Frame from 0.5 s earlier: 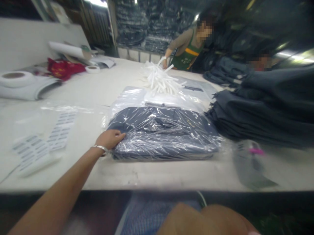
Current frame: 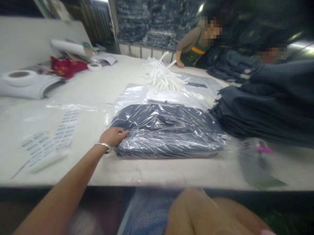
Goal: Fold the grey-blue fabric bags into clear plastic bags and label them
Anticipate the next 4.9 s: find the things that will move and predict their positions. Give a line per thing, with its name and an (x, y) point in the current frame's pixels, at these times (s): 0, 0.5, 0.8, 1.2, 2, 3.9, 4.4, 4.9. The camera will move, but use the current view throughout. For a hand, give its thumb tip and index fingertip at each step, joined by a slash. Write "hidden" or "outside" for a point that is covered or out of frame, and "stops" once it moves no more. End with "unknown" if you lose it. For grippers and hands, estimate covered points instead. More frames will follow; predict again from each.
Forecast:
grey-blue fabric bag in clear plastic wrap: (168, 131) (168, 129) (170, 132) (168, 131) (172, 130) (183, 148) (180, 135) (169, 137)
left hand: (129, 132)/(123, 138) (129, 132)/(123, 139) (129, 132)/(124, 139) (129, 132)/(124, 140) (128, 131)/(125, 136) (139, 137)/(148, 139) (124, 155)/(128, 153) (34, 154)/(30, 153)

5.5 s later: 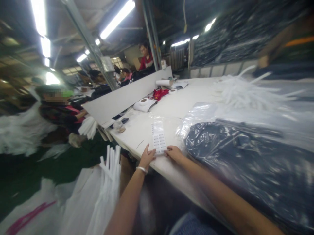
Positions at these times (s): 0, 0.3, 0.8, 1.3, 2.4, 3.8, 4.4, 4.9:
white sheet of barcode labels: (159, 144) (161, 152) (161, 149) (161, 148) (162, 146) stops
left hand: (156, 148)/(149, 144) (156, 144)/(152, 141) (156, 141)/(151, 137) (154, 142)/(149, 136) (167, 157)/(169, 149) (162, 151)/(155, 144) (166, 157)/(165, 147) (166, 156)/(160, 146)
right hand: (164, 152)/(164, 150) (166, 161)/(169, 161) (167, 159)/(169, 157) (167, 158)/(169, 156) (168, 158)/(169, 147) (171, 152)/(173, 147) (169, 153)/(170, 146) (169, 154)/(171, 146)

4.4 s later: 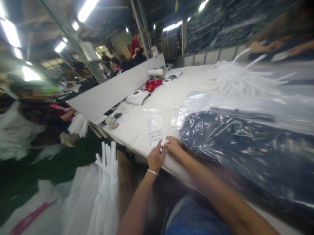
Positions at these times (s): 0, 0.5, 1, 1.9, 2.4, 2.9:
small white barcode sticker: hidden (161, 148) (158, 144) (247, 163) (270, 146) (255, 145)
left hand: (163, 149)/(161, 140) (163, 149)/(156, 139) (155, 144)/(147, 139) (235, 163)/(234, 144) (266, 142)/(256, 128) (250, 141)/(250, 126)
right hand: (165, 145)/(166, 138) (166, 146)/(167, 138) (167, 143)/(166, 138) (261, 166)/(257, 161) (280, 150)/(280, 143) (267, 148)/(267, 138)

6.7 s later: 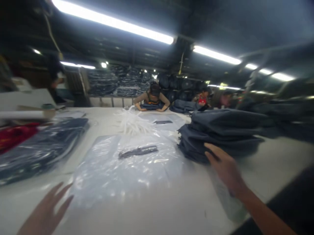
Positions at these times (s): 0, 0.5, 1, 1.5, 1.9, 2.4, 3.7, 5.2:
grey-blue fabric bag with handles: (227, 121) (232, 124) (235, 126) (241, 148) (195, 198) outside (180, 217) (171, 221)

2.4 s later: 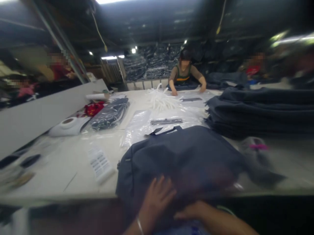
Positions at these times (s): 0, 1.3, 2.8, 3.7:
grey-blue fabric bag with handles: (179, 166) (195, 162) (187, 165) (184, 165)
right hand: (187, 219)/(177, 211) (151, 156)/(149, 159) (160, 131)/(161, 129) (169, 169)/(165, 162)

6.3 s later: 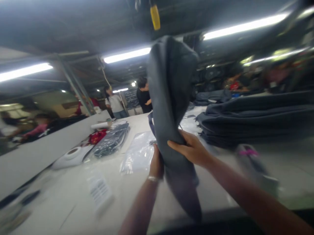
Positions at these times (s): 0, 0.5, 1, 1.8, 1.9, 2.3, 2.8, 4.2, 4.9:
grey-blue fabric bag with handles: (173, 121) (163, 184) (171, 196) (173, 209) (172, 207) (173, 193) (176, 197) stops
empty clear plastic bag: (140, 151) (140, 151) (140, 151) (140, 151) (140, 151) (140, 151) (140, 151) (161, 135) (159, 135)
right hand: (168, 145)/(164, 136) (164, 197)/(150, 187) outside/(163, 215) (178, 160)/(182, 158) (176, 155)/(180, 153) (170, 171)/(166, 166) (155, 167)/(160, 175) (176, 149)/(174, 147) (197, 152)/(195, 152)

